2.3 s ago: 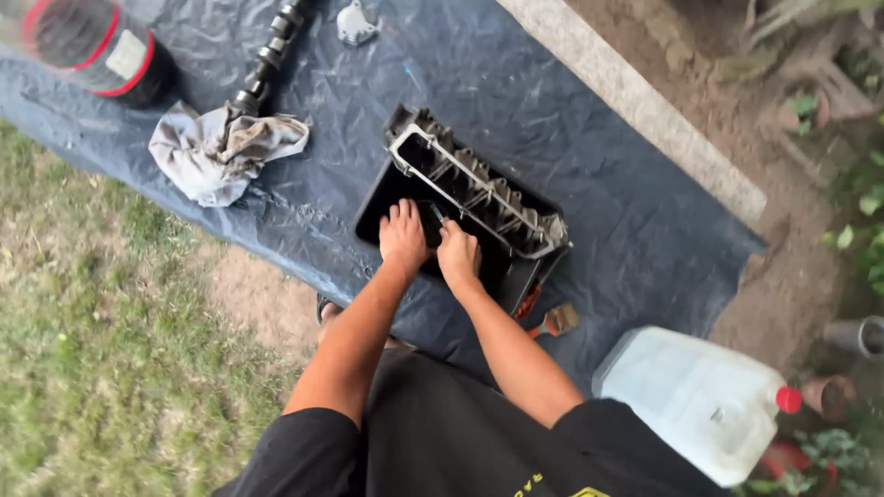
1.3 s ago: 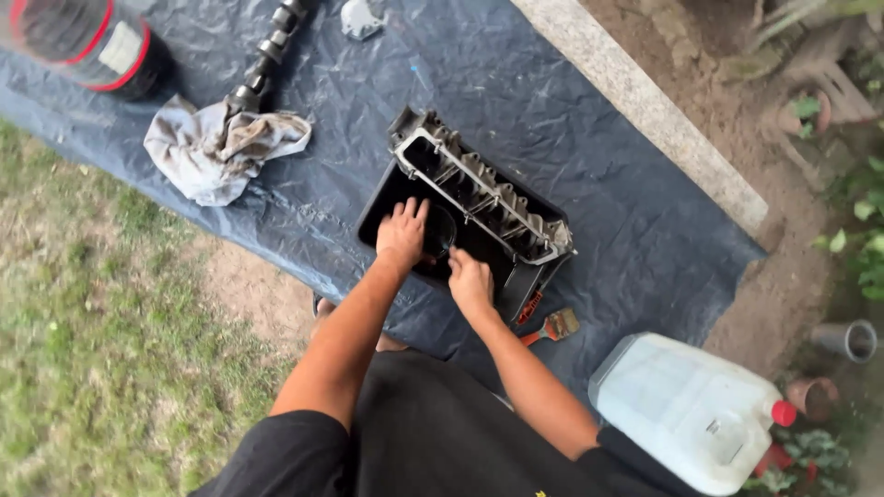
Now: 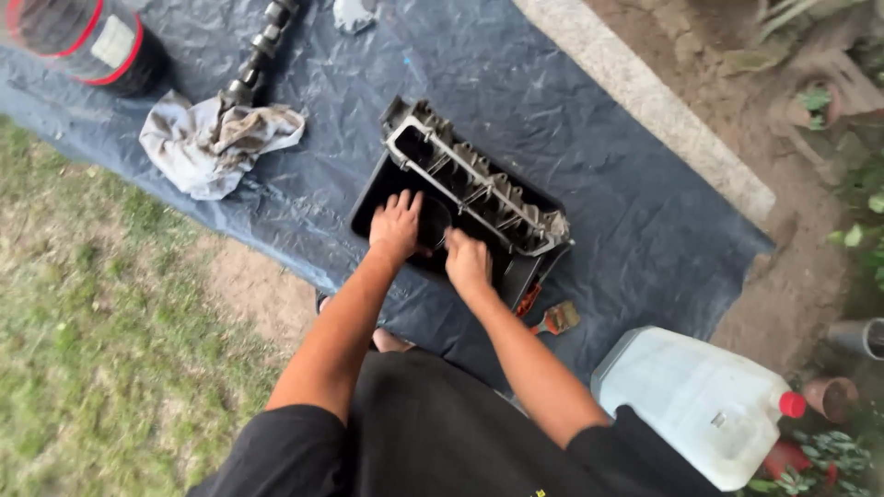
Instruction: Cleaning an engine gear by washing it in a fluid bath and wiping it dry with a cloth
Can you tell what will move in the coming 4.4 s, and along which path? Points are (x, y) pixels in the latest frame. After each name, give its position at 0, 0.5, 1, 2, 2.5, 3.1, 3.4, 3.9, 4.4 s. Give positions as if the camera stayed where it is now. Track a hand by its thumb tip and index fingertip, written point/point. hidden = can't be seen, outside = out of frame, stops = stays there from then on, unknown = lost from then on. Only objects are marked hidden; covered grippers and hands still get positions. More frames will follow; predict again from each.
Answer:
small dark scrubbing brush: (447, 235) (445, 226) (445, 233) (437, 244) (441, 225) (437, 235) (430, 223) (447, 239) (446, 242)
left hand: (427, 252)/(420, 193) (428, 255)/(420, 194) (426, 248)/(417, 191) (423, 250)/(415, 192) (426, 255)/(414, 195) (422, 243)/(417, 198) (413, 226)/(413, 192) (423, 255)/(415, 197) (433, 253)/(423, 187)
right hand: (451, 240)/(445, 235) (449, 234)/(446, 226) (449, 240)/(446, 232) (439, 250)/(434, 248) (445, 231)/(443, 225) (438, 240)/(435, 236) (428, 227)/(426, 226) (445, 241)/(443, 240) (449, 243)/(447, 240)

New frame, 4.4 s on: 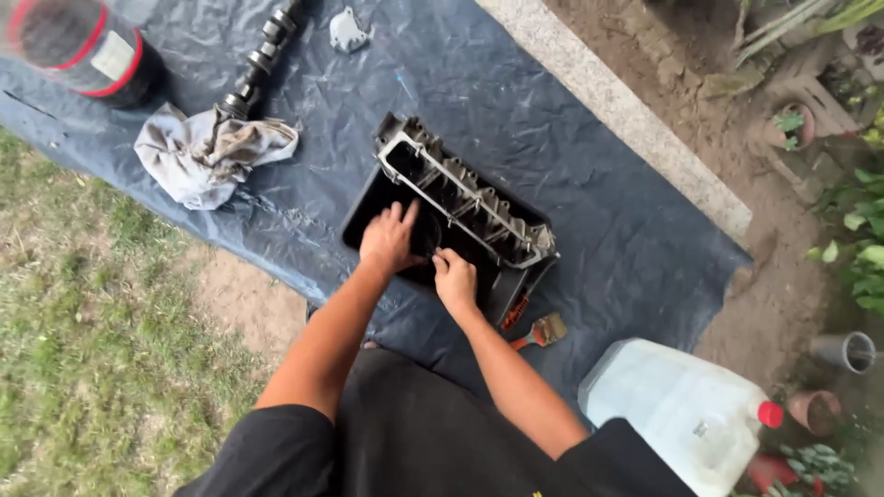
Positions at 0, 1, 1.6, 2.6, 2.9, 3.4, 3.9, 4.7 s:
dark round toothed gear: (417, 233) (421, 237) (420, 234) (418, 235) (420, 238) (415, 232) (415, 229) (434, 247)
small dark scrubbing brush: (435, 254) (441, 258) (444, 259) (436, 233) (465, 264) (481, 273) stops
left hand: (422, 265)/(413, 201) (407, 267)/(416, 209) (429, 262)/(398, 208) (413, 259)/(409, 200) (438, 271)/(426, 201) (423, 267)/(412, 201) (413, 239)/(402, 213) (452, 281)/(434, 222)
right hand: (438, 255)/(436, 252) (444, 262)/(440, 253) (451, 265)/(446, 258) (435, 239)/(434, 226) (469, 275)/(467, 266) (483, 289)/(483, 280) stops

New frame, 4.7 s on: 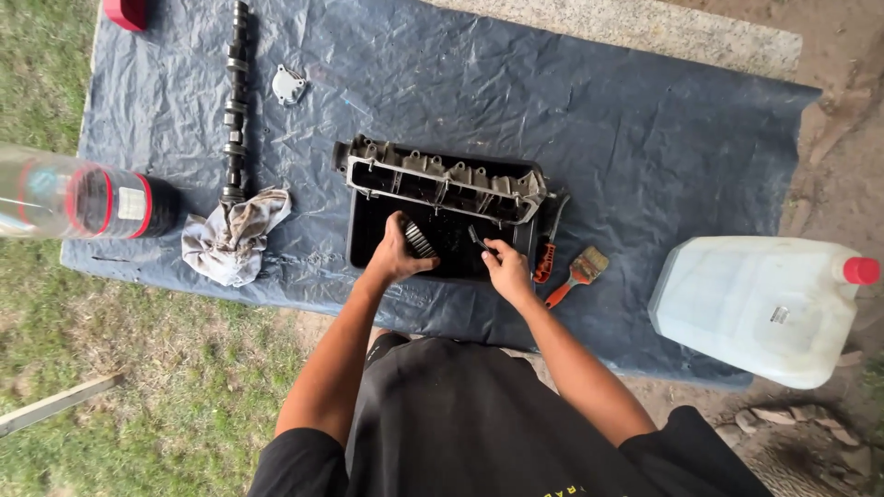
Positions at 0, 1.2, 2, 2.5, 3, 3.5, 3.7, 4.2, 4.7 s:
small dark scrubbing brush: (481, 243) (461, 240) (423, 232) (428, 239) (426, 221) (437, 240) (423, 223) (433, 233) (434, 221)
left hand: (442, 262)/(409, 215) (419, 261)/(394, 215) (423, 261)/(395, 213) (421, 260)/(394, 212) (423, 259)/(393, 213) stops
right hand: (485, 253)/(484, 243) (470, 250)/(466, 244) (428, 237)/(420, 232) (437, 246)/(429, 240) (432, 232)/(428, 221) (443, 253)/(436, 240) (427, 237)/(426, 225) (440, 255)/(434, 237) (436, 225)/(431, 219)

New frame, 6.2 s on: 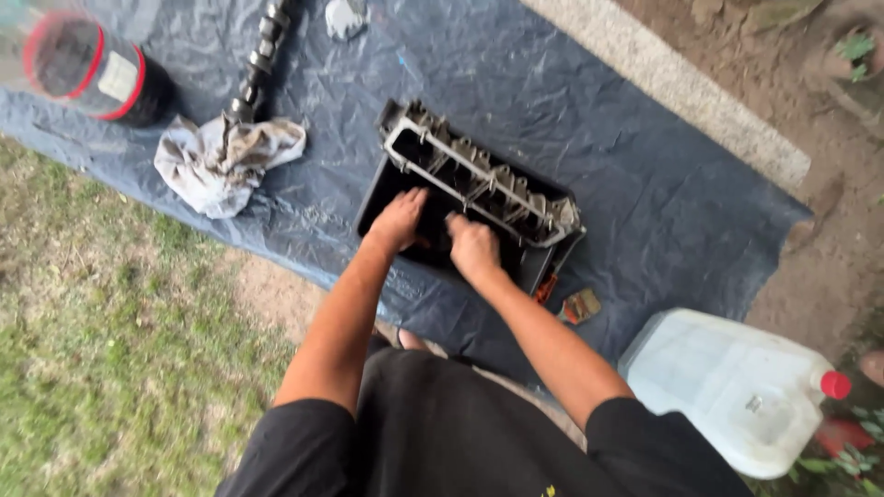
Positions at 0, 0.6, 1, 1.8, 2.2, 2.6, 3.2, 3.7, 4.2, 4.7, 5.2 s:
dark round toothed gear: (431, 221) (439, 221) (442, 226) (446, 224) (448, 227) (442, 219) (443, 217) (445, 222) (447, 230) (450, 226) (445, 219)
small dark scrubbing brush: (450, 220) (460, 220) (461, 216) (469, 232) (469, 245) (462, 217) (465, 221) (467, 218) (470, 236) (465, 221) (468, 220)
left hand: (422, 248)/(424, 193) (433, 260)/(424, 191) (432, 236)/(425, 194) (429, 233)/(425, 193) (437, 255)/(439, 195) (448, 243)/(423, 193) (447, 239)/(423, 190) (434, 233)/(429, 195) (428, 259)/(444, 211) (437, 229)/(434, 195) (433, 225)/(429, 189)
right hand: (456, 228)/(449, 226) (464, 233)/(461, 223) (463, 222)/(457, 216) (468, 233)/(466, 246) (471, 251)/(467, 243) (467, 238)/(460, 223) (473, 232)/(466, 220) (468, 225)/(465, 215) (473, 249)/(468, 239) (466, 231)/(463, 217) (473, 234)/(467, 222)

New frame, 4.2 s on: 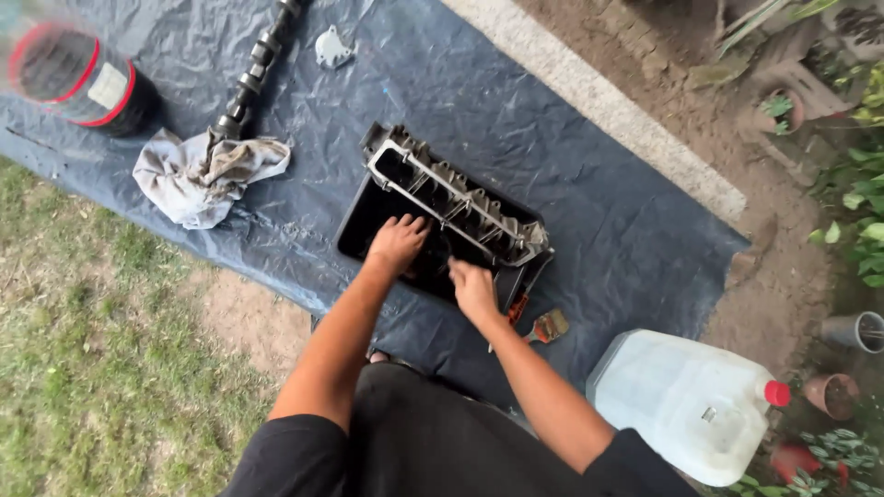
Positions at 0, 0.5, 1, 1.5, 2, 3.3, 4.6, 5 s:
small dark scrubbing brush: (450, 257) (446, 242) (448, 242) (447, 239) (452, 248) (447, 242) (445, 258) (449, 264)
left hand: (409, 276)/(426, 232) (419, 248)/(417, 217) (415, 244)/(413, 210) (418, 248)/(417, 211) (420, 250)/(419, 212) (418, 254)/(417, 210) (418, 270)/(422, 215) (423, 273)/(420, 209)
right hand: (452, 269)/(448, 260) (447, 252)/(444, 239) (453, 255)/(448, 244) (450, 258)/(448, 238) (456, 265)/(451, 251) (451, 260)/(447, 244) (446, 273)/(442, 258) (453, 278)/(451, 268)

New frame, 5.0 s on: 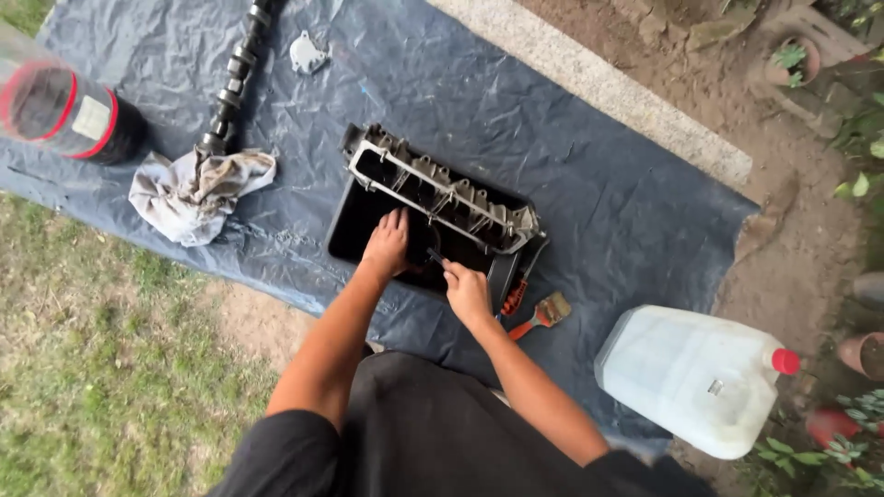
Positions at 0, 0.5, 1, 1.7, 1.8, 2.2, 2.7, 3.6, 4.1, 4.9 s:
small dark scrubbing brush: (441, 260) (425, 233) (429, 229) (436, 237) (435, 251) (457, 255) (427, 235) (424, 239) stops
left hand: (415, 271)/(404, 208) (409, 252)/(391, 222) (418, 262)/(387, 219) (401, 245)/(399, 212) (402, 243)/(401, 212) (418, 272)/(400, 210) (420, 259)/(387, 217) (420, 266)/(393, 215) (422, 266)/(390, 210) (409, 269)/(392, 210)
right hand: (446, 273)/(443, 264) (429, 244)/(427, 237) (439, 249)/(427, 228) (443, 252)/(436, 237) (440, 265)/(436, 252) (463, 267)/(461, 260) (434, 250)/(426, 235) (427, 247)/(422, 242) (438, 254)/(433, 245) (437, 268)/(433, 246)

